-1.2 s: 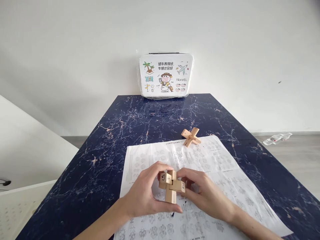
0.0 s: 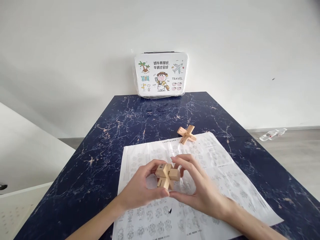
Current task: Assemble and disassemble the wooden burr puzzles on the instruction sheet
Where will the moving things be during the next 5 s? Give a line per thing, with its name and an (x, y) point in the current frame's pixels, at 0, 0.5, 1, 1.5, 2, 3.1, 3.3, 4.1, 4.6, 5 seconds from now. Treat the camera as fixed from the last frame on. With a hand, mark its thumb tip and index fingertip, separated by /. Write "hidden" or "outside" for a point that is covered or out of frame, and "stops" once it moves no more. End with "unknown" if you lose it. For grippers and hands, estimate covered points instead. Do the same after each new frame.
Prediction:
small pale wooden burr puzzle: (167, 175) (170, 185) (170, 184) (170, 187) (168, 188) (167, 184) (168, 185) (156, 162) (161, 167) (166, 174)
small pale notched block marked 2: hidden hidden hidden hidden hidden hidden hidden (181, 169) (176, 171) (173, 173)
small pale notched block marked 3: hidden hidden hidden hidden hidden hidden hidden (159, 160) (162, 162) (168, 170)
left hand: (173, 194)/(171, 170) (177, 204)/(174, 182) (176, 199)/(174, 182) (177, 204)/(171, 188) (172, 202)/(172, 187) (169, 193)/(171, 183) (172, 197)/(174, 182) (160, 168)/(160, 160) (171, 183)/(162, 157) (177, 196)/(168, 164)
right hand: (172, 189)/(171, 161) (172, 192)/(164, 173) (173, 193)/(165, 173) (174, 196)/(166, 176) (171, 209)/(166, 172) (169, 212)/(167, 168) (170, 197)/(164, 170) (180, 178)/(181, 156) (170, 185)/(167, 163) (176, 175)/(171, 170)

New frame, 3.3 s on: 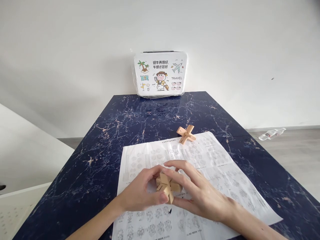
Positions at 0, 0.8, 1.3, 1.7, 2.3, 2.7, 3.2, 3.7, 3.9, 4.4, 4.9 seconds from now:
small pale wooden burr puzzle: (167, 186) (155, 163) (161, 167) (166, 175) (159, 167) (159, 168) (161, 174) (158, 180) (154, 175) (134, 154) (126, 147)
small pale notched block marked 2: hidden (180, 170) (176, 172) (173, 173) (169, 175) (169, 175) (168, 174) (165, 177) (159, 171) hidden hidden
small pale notched block marked 3: hidden (159, 160) (161, 162) (167, 170) (189, 177) (178, 180) (175, 174) hidden hidden hidden hidden
left hand: (172, 198)/(173, 182) (159, 168)/(160, 160) (171, 184)/(162, 157) (176, 196)/(167, 164) (166, 174)/(158, 158) (165, 176)/(157, 161) (174, 194)/(170, 161) (173, 186)/(175, 166) (162, 174)/(166, 159) (136, 152)/(136, 144) (138, 149)/(135, 140)
right hand: (170, 198)/(164, 171) (179, 178)/(180, 156) (169, 185)/(167, 163) (175, 175)/(170, 171) (184, 159)/(187, 173) (177, 167)/(177, 172) (177, 167)/(174, 162) (177, 172)/(170, 163) (177, 173)/(171, 165) (181, 164)/(178, 161) (191, 149)/(192, 132)

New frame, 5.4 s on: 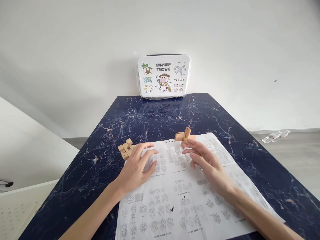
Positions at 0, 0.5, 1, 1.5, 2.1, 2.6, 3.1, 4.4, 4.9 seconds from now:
brown wooden slat cross puzzle: (185, 137) (170, 159) (165, 173) (166, 175) (166, 174) (166, 175) (166, 173) (166, 177) (165, 177)
left hand: (154, 160)/(158, 155) (166, 179)/(162, 148) (171, 199)/(169, 157) (172, 202)/(171, 159) (172, 201)/(171, 159) (172, 199)/(171, 159) (172, 198)/(170, 156) (170, 203)/(170, 160) (169, 199)/(169, 158)
right hand: (191, 152)/(186, 141) (185, 168)/(184, 171) (176, 175)/(176, 180) (176, 175)/(173, 178) (175, 176)/(174, 176) (174, 175)/(173, 176) (176, 174)/(174, 175) (181, 180)/(172, 176) (180, 182)/(171, 179)

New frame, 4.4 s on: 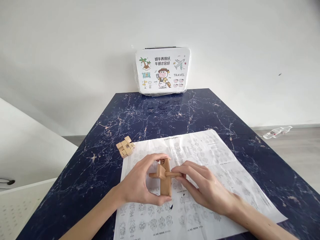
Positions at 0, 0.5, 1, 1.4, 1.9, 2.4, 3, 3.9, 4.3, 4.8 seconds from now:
brown wooden slat cross puzzle: (165, 176) (164, 176) (164, 176) (164, 176) (164, 176) (166, 175) (159, 164) (164, 170) (163, 168) (162, 168)
brown notched wooden slat: hidden hidden hidden hidden hidden (174, 175) (179, 162) stops
brown slotted wooden slat marked 2: hidden hidden hidden hidden hidden (167, 175) (160, 166) (163, 179) (162, 181) (163, 182)
left hand: (169, 202)/(169, 158) (168, 197)/(168, 156) (168, 197)/(169, 156) (168, 196)/(167, 155) (172, 196)/(168, 158) (176, 190)/(172, 159) (165, 173)/(159, 146) (170, 188)/(167, 152) (168, 185)/(166, 150) (168, 184)/(167, 152)
right hand: (180, 178)/(171, 175) (179, 181)/(170, 178) (180, 181)/(170, 179) (179, 180)/(170, 177) (174, 192)/(172, 166) (172, 194)/(173, 154) (177, 170)/(178, 146) (179, 178)/(172, 177) (179, 180)/(172, 181) (177, 182)/(171, 182)

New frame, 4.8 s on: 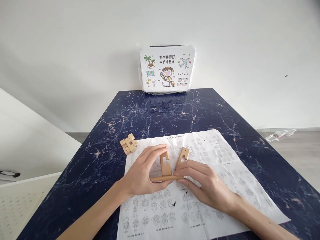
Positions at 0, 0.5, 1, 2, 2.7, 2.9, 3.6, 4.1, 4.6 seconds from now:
brown wooden slat cross puzzle: (166, 165) (167, 166) (169, 170) (168, 172) (169, 176) (168, 173) (168, 164) (164, 158) (164, 162)
brown slotted wooden slat marked 2: (166, 179) (171, 177) (172, 182) (173, 184) (173, 190) (172, 186) (184, 180) (193, 164) (192, 165)
left hand: (171, 181)/(171, 150) (167, 171)/(177, 158) (165, 167)/(178, 158) (161, 161)/(173, 160) (162, 164)/(173, 163) (160, 161)/(172, 161) (160, 159)/(168, 155) (161, 159)/(162, 158) (161, 160)/(162, 160)
right hand: (181, 179)/(175, 179) (182, 173)/(178, 174) (184, 178)/(181, 178) (184, 182)/(182, 180) (184, 187)/(183, 185) (183, 183)/(183, 182) (193, 166)/(186, 167) (192, 150)/(191, 155) (190, 151)/(189, 150)

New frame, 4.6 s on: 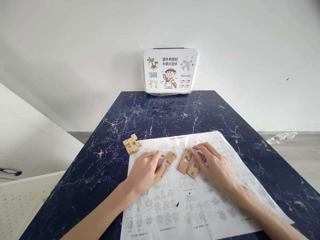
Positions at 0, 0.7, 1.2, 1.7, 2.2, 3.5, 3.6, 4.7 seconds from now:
brown wooden slat cross puzzle: (167, 162) (168, 166) (161, 174) (160, 166) (132, 165) (133, 162) (133, 161) (129, 160)
brown notched wooden slat: (185, 161) (180, 166) hidden hidden hidden (131, 172) (130, 172) (128, 169)
brown slotted wooden slat marked 2: (195, 165) (190, 169) (166, 171) (165, 168) (151, 174) (128, 181) (128, 181) (124, 179)
left hand: (165, 160)/(165, 160) (177, 175)/(173, 158) (177, 184)/(177, 157) (171, 177)/(169, 152) (151, 182)/(159, 164) (133, 186)/(138, 164) (134, 185)/(137, 160) (173, 181)/(167, 189)
right hand: (193, 152)/(192, 151) (191, 158)/(182, 155) (186, 170)/(173, 168) (184, 170)/(174, 163) (182, 170)/(175, 166) (183, 171)/(175, 170) (183, 170)/(175, 170) (188, 172)/(183, 178)

